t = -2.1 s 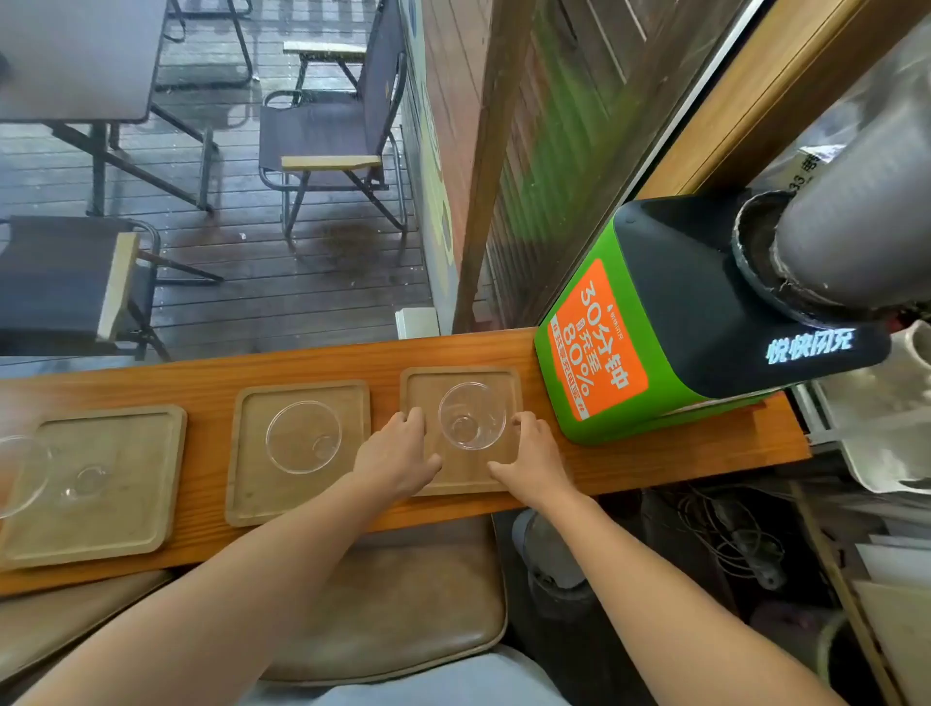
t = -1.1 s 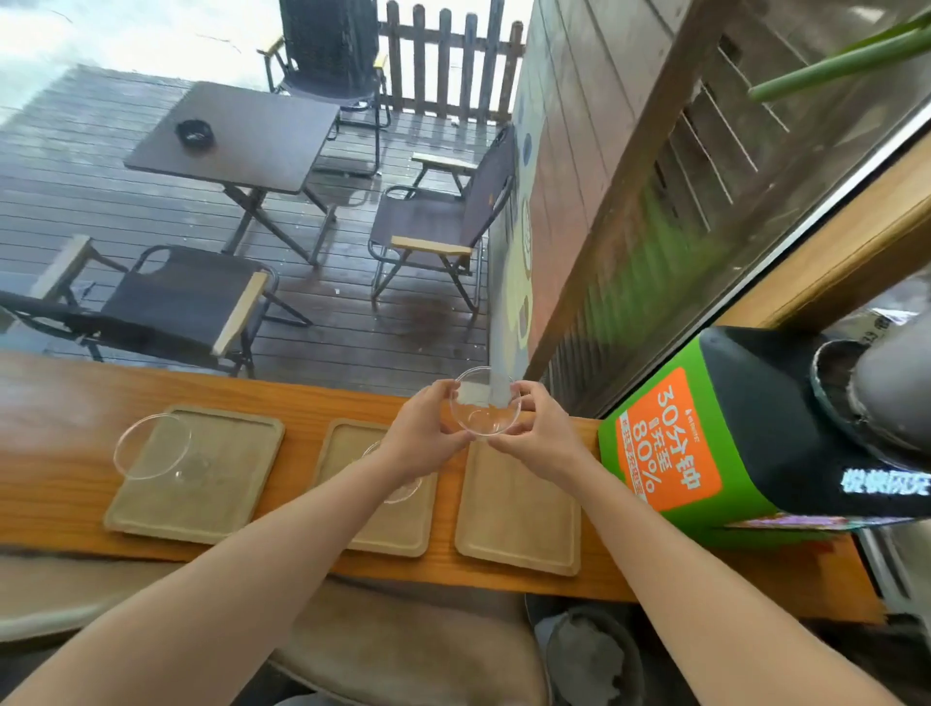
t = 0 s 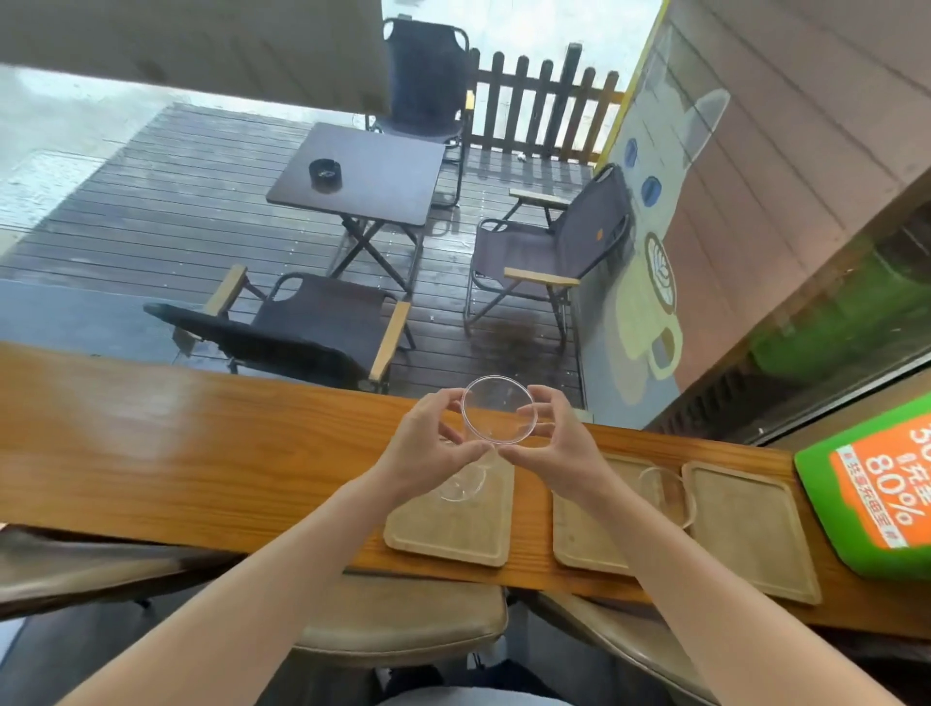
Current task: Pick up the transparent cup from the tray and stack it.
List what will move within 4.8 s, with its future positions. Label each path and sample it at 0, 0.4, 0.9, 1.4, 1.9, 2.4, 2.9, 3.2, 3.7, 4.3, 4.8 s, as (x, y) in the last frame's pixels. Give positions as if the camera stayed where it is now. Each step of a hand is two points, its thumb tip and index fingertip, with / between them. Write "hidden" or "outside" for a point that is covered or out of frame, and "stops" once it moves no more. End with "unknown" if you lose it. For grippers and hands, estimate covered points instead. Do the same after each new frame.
transparent plastic cup: (496, 413) (469, 430) (459, 459) (456, 472) stops
transparent plastic cup: (662, 499) (662, 499) (662, 499) (662, 499) (662, 499) (662, 499) (662, 499) (662, 499) (657, 498) (647, 435) (512, 376)
left hand: (491, 441)/(472, 391) (462, 456)/(446, 399) (455, 484)/(441, 433) (446, 497)/(437, 444) (434, 504)/(425, 447) (489, 433)/(485, 412) (621, 512)/(621, 496) (626, 533)/(623, 510) (625, 518)/(627, 475) (621, 460)/(626, 424) (498, 408)/(484, 370)
right hand: (492, 450)/(522, 389) (465, 466)/(490, 405) (459, 484)/(471, 438) (459, 496)/(464, 453) (461, 500)/(462, 460) (536, 439)/(538, 420) (660, 540)/(661, 534) (665, 550)/(677, 544) (649, 525)/(669, 498) (636, 464)/(648, 437) (516, 411)/(524, 377)

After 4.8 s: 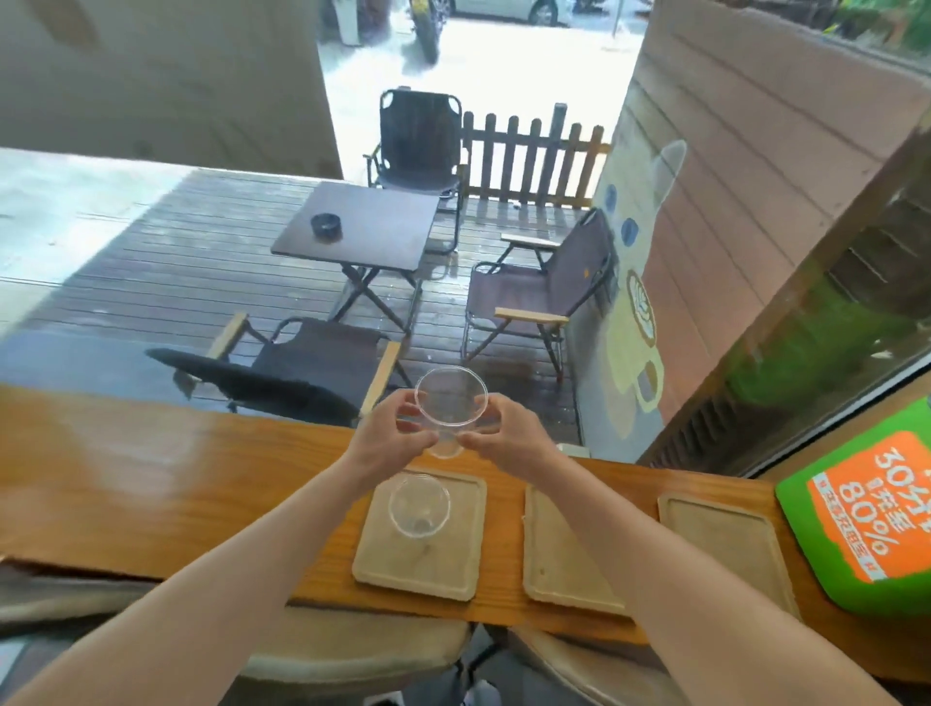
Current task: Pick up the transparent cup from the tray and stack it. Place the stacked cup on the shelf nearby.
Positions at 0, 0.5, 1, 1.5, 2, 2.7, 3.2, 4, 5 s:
transparent plastic cup: (449, 405) (411, 455) (414, 483) (411, 496) (412, 501) (413, 501) (441, 486) (754, 645) hidden
left hand: (440, 436)/(429, 400) (408, 482)/(396, 454) (413, 508)/(406, 482) (412, 525)/(404, 484) (411, 533)/(399, 499) (421, 532)/(412, 495) (445, 522)/(438, 486) outside/(777, 644) unknown
right hand: (457, 438)/(468, 406) (418, 488)/(430, 454) (423, 513)/(424, 488) (415, 527)/(418, 492) (411, 531)/(417, 505) (415, 539)/(413, 500) (429, 526)/(432, 484) (706, 658)/(795, 609) unknown

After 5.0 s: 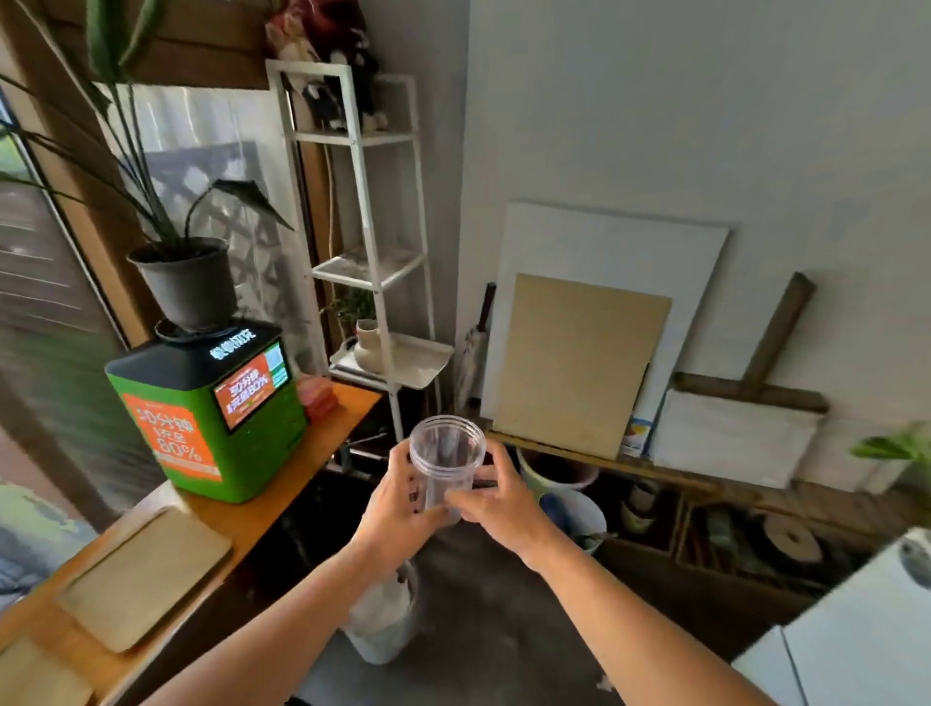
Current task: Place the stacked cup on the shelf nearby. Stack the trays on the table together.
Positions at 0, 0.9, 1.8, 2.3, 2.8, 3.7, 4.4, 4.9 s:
transparent plastic cup: (447, 459) (466, 338) (454, 305) (426, 339) (422, 349) (430, 348) (430, 348) hidden
left hand: (462, 512)/(430, 439) (473, 356)/(457, 330) (463, 318)/(446, 300) (429, 350)/(414, 334) (427, 361)/(412, 342) (429, 331)/(422, 333) (328, 432)/(319, 443) (221, 540)/(218, 556)
right hand: (438, 493)/(460, 443) (463, 351)/(475, 328) (456, 311)/(458, 298) (429, 345)/(431, 332) (426, 360)/(429, 343) (436, 331)/(437, 332) (348, 421)/(351, 421) (246, 516)/(248, 515)

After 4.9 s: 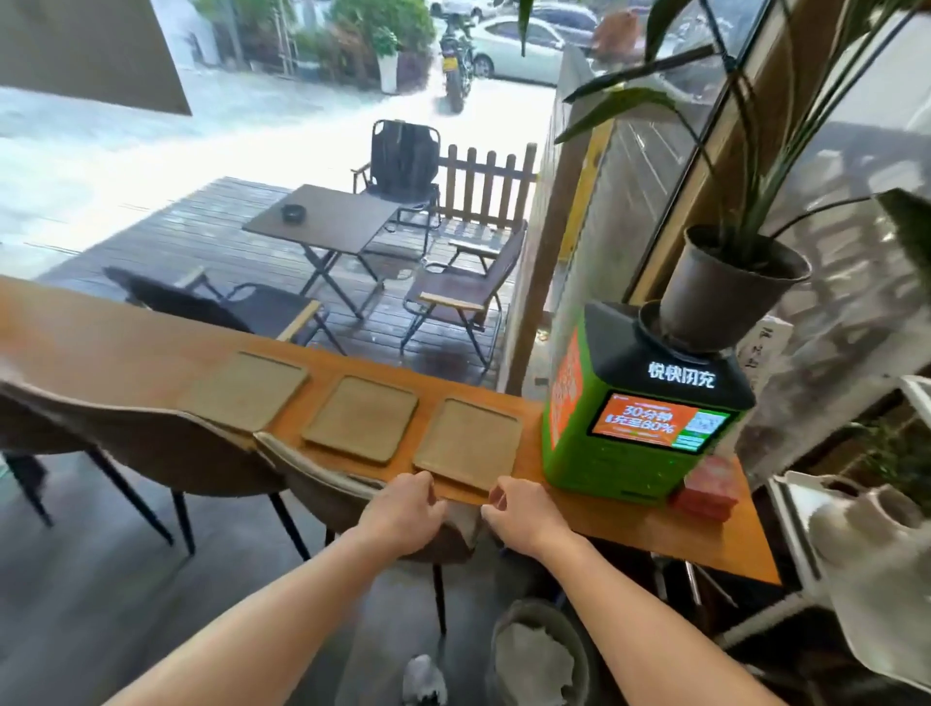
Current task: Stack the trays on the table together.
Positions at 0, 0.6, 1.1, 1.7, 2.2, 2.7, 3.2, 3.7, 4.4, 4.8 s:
square wooden tray: (468, 443) (468, 443) (470, 444) (462, 461) (431, 427) (370, 413) stops
left hand: (447, 494)/(436, 498) (440, 426)/(435, 424) (439, 433)/(425, 428) (436, 447)/(415, 445) (404, 411)/(385, 408) (342, 401)/(324, 399) (337, 403)/(321, 402) (332, 405)/(318, 407) (330, 413)/(315, 409) (325, 405)/(313, 405)
right hand: (481, 502)/(488, 500) (491, 441)/(504, 440) (492, 455)/(517, 457) (492, 463)/(497, 472) (458, 433)/(464, 442) (397, 420)/(402, 424) (391, 419)/(402, 428) (382, 420)/(405, 434) (383, 421)/(406, 434) (393, 418)/(416, 423)

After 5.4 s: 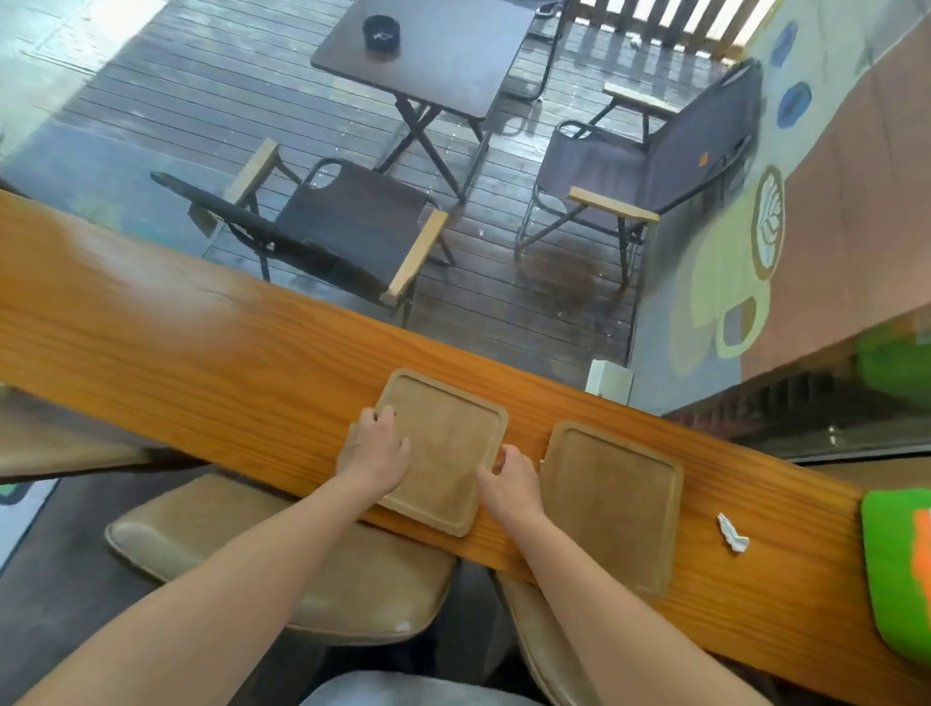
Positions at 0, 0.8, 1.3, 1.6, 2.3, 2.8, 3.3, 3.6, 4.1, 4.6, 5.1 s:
square wooden tray: (435, 450) (432, 452) (418, 463) (439, 450) (595, 492) (597, 520) (590, 511) stops
left hand: (405, 432)/(392, 414) (386, 427)/(363, 417) (387, 434)/(351, 422) (407, 423)/(378, 408) (574, 469)/(546, 452) (567, 510)/(547, 495) (561, 495)/(535, 480) (557, 491)/(532, 480) (558, 488)/(536, 474) (566, 488)/(544, 477) (569, 478)/(532, 479)
right hand: (480, 464)/(496, 448) (446, 471)/(498, 457) (446, 469)/(482, 469) (464, 457)/(501, 458) (649, 502)/(674, 500) (658, 532)/(673, 527) (641, 524)/(665, 522) (638, 519)/(668, 519) (641, 514)/(663, 521) (653, 514)/(670, 522) (653, 508)/(664, 526)

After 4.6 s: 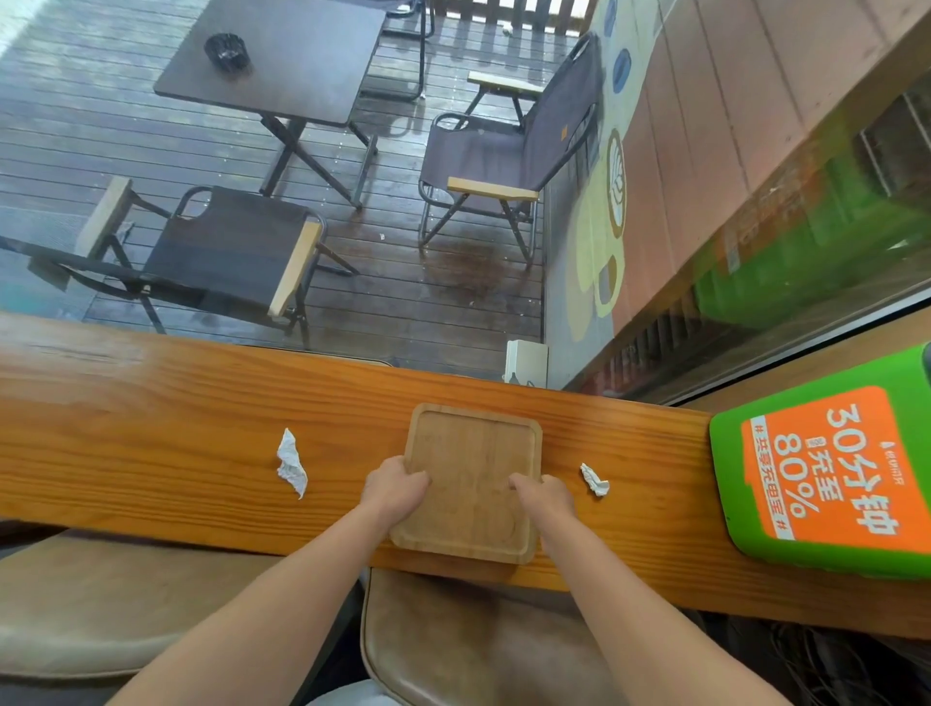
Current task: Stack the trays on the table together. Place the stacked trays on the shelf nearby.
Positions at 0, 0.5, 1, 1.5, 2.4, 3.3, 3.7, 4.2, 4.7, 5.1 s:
square wooden tray: (468, 483) (469, 484) (476, 482) (544, 475) outside outside outside outside outside outside
left hand: (427, 470)/(414, 463) (430, 459)/(406, 467) (432, 472)/(418, 464) (500, 430)/(486, 431) outside outside outside outside outside outside
right hand: (513, 476)/(540, 479) (514, 470)/(539, 483) (518, 477)/(532, 479) (603, 499)/(610, 494) outside outside outside outside outside outside

